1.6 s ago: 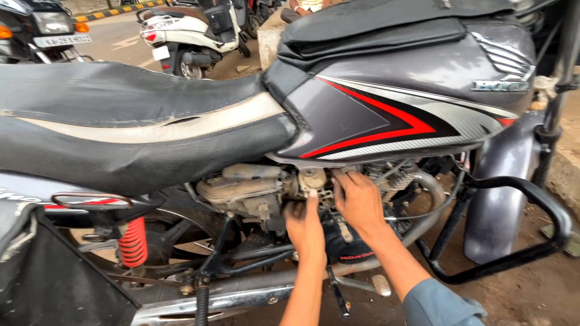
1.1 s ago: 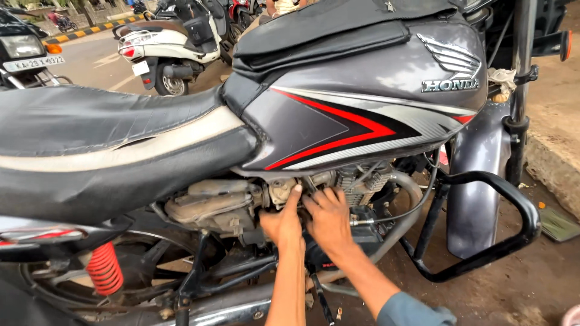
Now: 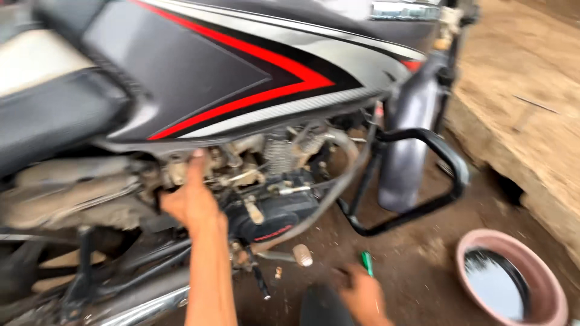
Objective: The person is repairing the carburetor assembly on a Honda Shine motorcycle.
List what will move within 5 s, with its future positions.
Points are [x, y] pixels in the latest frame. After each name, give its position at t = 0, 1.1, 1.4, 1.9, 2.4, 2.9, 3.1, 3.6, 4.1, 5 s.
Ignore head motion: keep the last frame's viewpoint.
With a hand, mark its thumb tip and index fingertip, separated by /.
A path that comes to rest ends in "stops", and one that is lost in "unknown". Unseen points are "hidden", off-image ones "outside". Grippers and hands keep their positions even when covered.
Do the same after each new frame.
green-handled screwdriver: [367, 264] [517, 246] [408, 213] [341, 234] [331, 237] [338, 220] [328, 235] [321, 245] [334, 229] [334, 229]
left hand: [197, 158]/[176, 161] [207, 151]/[181, 164] [197, 164]/[173, 174] [201, 161]/[171, 180] [199, 166]/[174, 174] [200, 165]/[172, 173] [200, 165]/[173, 173] [200, 165]/[171, 175] [202, 166]/[173, 176] [205, 165]/[175, 179]
right hand: [339, 282]/[339, 271] [556, 271]/[516, 252] [416, 242]/outside [321, 238]/[475, 310] [311, 234]/[438, 304] [327, 245]/[461, 285] [328, 270]/[452, 288] [325, 306]/[440, 264] [350, 278]/[440, 236] [347, 271]/[476, 215]

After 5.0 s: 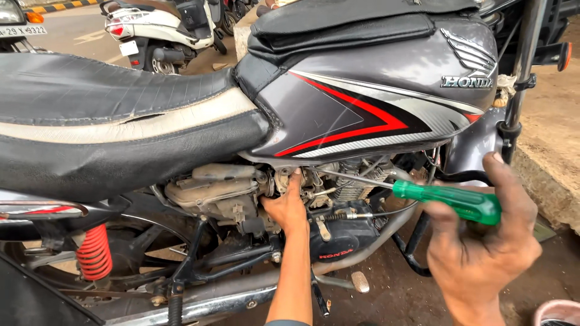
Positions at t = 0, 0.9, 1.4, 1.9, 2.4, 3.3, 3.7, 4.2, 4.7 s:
green-handled screwdriver: [413, 192] [410, 192] [407, 192] [410, 195] [408, 194] [416, 196] [423, 189] [403, 185] [396, 188]
left hand: [299, 171]/[270, 184] [295, 173]/[273, 184] [297, 173]/[274, 185] [296, 173]/[276, 186] [297, 172]/[275, 186] [298, 174]/[276, 185] [297, 174]/[274, 184] [301, 172]/[274, 188] [315, 181]/[271, 196]
right hand: [429, 198]/[495, 160] [427, 196]/[493, 154] [421, 204]/[498, 161] [435, 202]/[508, 158] [429, 204]/[503, 161] [435, 209]/[522, 163] [435, 201]/[514, 160] [415, 204]/[451, 183] [408, 207]/[449, 184]

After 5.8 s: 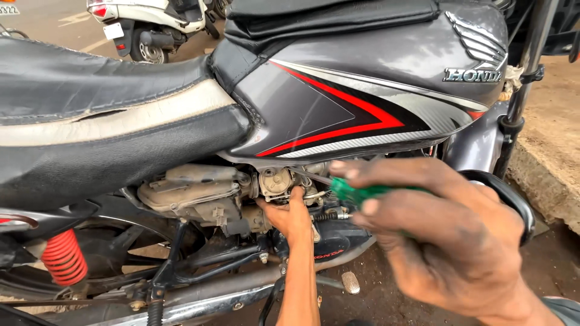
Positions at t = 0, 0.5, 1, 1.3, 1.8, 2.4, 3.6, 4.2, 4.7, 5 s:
green-handled screwdriver: [346, 191] [393, 186] [386, 183] [395, 189] [388, 188] [402, 183] [398, 185] [391, 176] [376, 187] [392, 185]
right hand: [371, 205]/[389, 189] [410, 211]/[446, 159] [412, 211]/[461, 149] [415, 210]/[487, 141] [405, 209]/[499, 134] [425, 193]/[508, 145] [410, 207]/[419, 181] [402, 201]/[411, 168] [411, 213]/[400, 169] [407, 210]/[413, 176]

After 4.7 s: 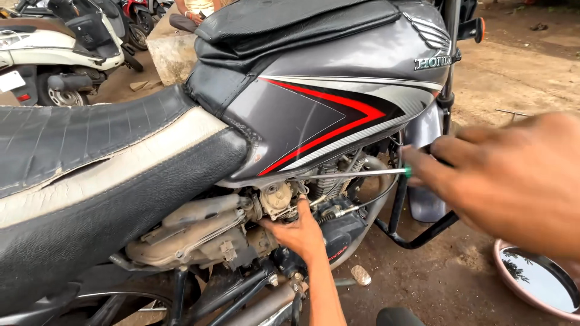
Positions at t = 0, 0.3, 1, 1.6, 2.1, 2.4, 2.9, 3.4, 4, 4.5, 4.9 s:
green-handled screwdriver: [407, 171] [418, 166] [429, 182] [418, 171] [428, 164] [380, 170] [400, 172] [440, 174] [450, 180] [465, 190] [469, 196]
left hand: [300, 198]/[261, 204] [303, 197]/[260, 206] [302, 200]/[262, 208] [303, 197]/[265, 206] [300, 199]/[258, 213] [243, 209]/[202, 229] [215, 220]/[171, 255] [305, 197]/[261, 210] [313, 221]/[273, 229] [312, 223]/[287, 185] [305, 224]/[287, 185]
right hand: [447, 186]/[426, 149] [439, 186]/[434, 154] [452, 189]/[432, 166] [464, 205]/[447, 186] [454, 181]/[465, 116] [394, 191]/[367, 173] [266, 167]/[238, 184] [511, 167]/[510, 120] [470, 181]/[514, 136] [481, 197]/[524, 163] [489, 202]/[521, 178]

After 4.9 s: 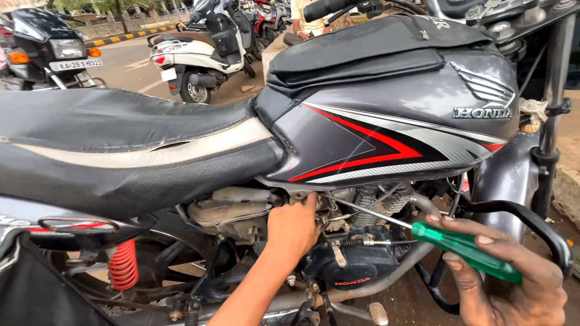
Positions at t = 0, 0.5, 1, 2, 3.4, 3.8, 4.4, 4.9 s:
green-handled screwdriver: [433, 235] [530, 286] [327, 221] [338, 222] [339, 204] [333, 202] [338, 210] [332, 216]
left hand: [315, 230]/[310, 192] [319, 233]/[310, 195] [310, 240]/[305, 197] [315, 216]/[285, 198] [317, 215]/[291, 200] [314, 232]/[309, 197] [315, 223]/[310, 204] [312, 226]/[309, 209]
right hand: [454, 246]/[489, 231] [562, 256]/[540, 236] [321, 230]/[321, 196] [322, 218]/[316, 206] [331, 216]/[327, 212] [322, 214]/[324, 213] [326, 211]/[327, 212] [321, 219]/[317, 209]

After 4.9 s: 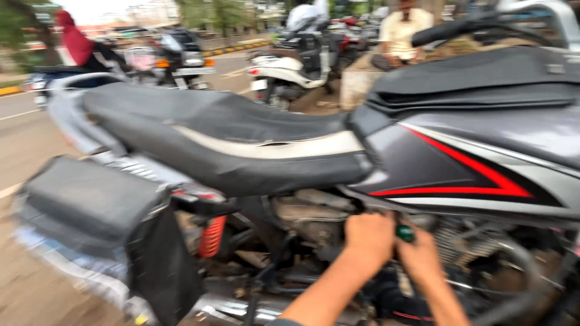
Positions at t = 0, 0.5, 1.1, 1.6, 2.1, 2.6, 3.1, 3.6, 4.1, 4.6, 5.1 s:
left hand: [384, 239]/[383, 221] [381, 242]/[382, 223] [384, 252]/[387, 211] [377, 244]/[385, 218] [381, 251]/[383, 210] [383, 248]/[382, 212] [384, 246]/[380, 215] [374, 249]/[382, 209] [384, 251]/[383, 214] [385, 248]/[386, 217] [384, 247]/[387, 211]
right hand: [394, 235]/[389, 225] [394, 235]/[394, 215] [396, 237]/[398, 214] [390, 233]/[394, 215] [391, 236]/[393, 214] [390, 234]/[394, 215] [389, 235]/[389, 214] [391, 235]/[395, 214] [390, 234]/[389, 217] [393, 237]/[397, 212] [392, 237]/[397, 212]

